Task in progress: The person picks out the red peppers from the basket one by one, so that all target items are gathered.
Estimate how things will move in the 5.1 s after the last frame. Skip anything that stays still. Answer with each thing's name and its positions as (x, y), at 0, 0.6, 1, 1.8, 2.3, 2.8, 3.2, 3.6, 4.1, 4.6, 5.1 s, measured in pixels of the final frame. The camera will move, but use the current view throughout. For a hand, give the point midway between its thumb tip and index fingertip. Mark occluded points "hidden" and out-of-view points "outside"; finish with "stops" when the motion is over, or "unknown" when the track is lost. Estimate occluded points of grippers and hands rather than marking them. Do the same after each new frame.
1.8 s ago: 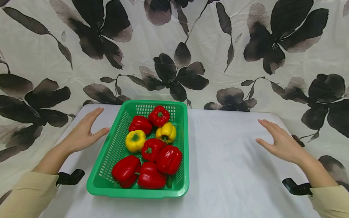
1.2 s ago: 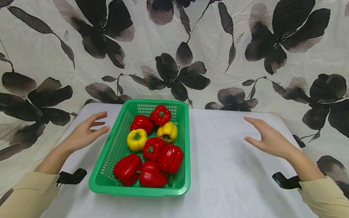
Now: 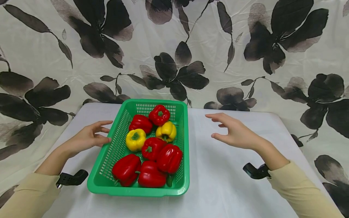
red bell pepper: (170, 159) (170, 159) (170, 159) (170, 159) (169, 160) (169, 160) (169, 160) (168, 157) (167, 143) (171, 129) (182, 115)
right hand: (204, 126) (184, 131) (171, 137) (158, 147) (156, 153) (159, 158) (159, 158) (159, 154) (160, 139) (165, 124) (177, 110)

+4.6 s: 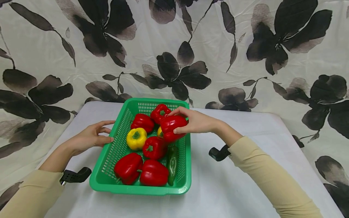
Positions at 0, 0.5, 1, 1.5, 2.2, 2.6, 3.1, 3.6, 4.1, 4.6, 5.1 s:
red bell pepper: (173, 128) (184, 114) (194, 107) (201, 105) (206, 106) (204, 112) (202, 117) (201, 119) stops
right hand: (167, 123) (179, 109) (189, 101) (196, 100) (204, 102) (201, 108) (199, 114) (200, 116) (199, 118) (200, 117) (201, 117)

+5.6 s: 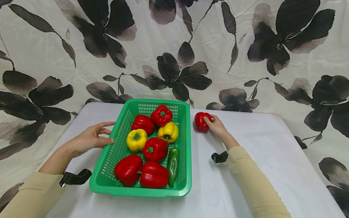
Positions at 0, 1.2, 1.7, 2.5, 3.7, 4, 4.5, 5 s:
right hand: (202, 117) (197, 109) (184, 109) (160, 119) (143, 139) (144, 143) (147, 144) (147, 145)

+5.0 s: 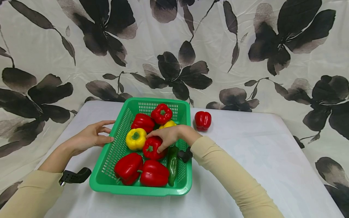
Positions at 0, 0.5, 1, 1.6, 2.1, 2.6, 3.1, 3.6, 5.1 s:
red bell pepper: (155, 148) (154, 147) (153, 145) (156, 134) (165, 126) (179, 120) (193, 113) (206, 110) (223, 120)
right hand: (147, 144) (147, 143) (146, 140) (150, 128) (159, 119) (173, 112) (189, 105) (204, 103) (222, 113)

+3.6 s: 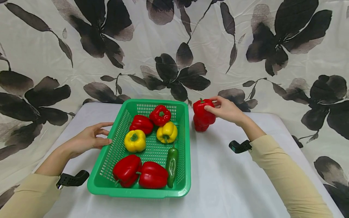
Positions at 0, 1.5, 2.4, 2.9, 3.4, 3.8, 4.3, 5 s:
red bell pepper: (204, 111) (222, 120) stops
right hand: (202, 104) (221, 113) (221, 115) stops

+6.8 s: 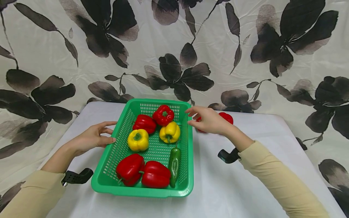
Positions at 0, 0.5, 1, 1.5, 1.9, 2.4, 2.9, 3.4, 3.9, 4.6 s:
red bell pepper: (156, 174) (156, 174) (156, 174) (156, 174) (156, 174) (156, 174) (156, 175) (157, 174) (155, 165) (157, 155)
right hand: (182, 118) (162, 128) (146, 140) (141, 149) (139, 154) (143, 163) (143, 168) (144, 166) (144, 157) (149, 147)

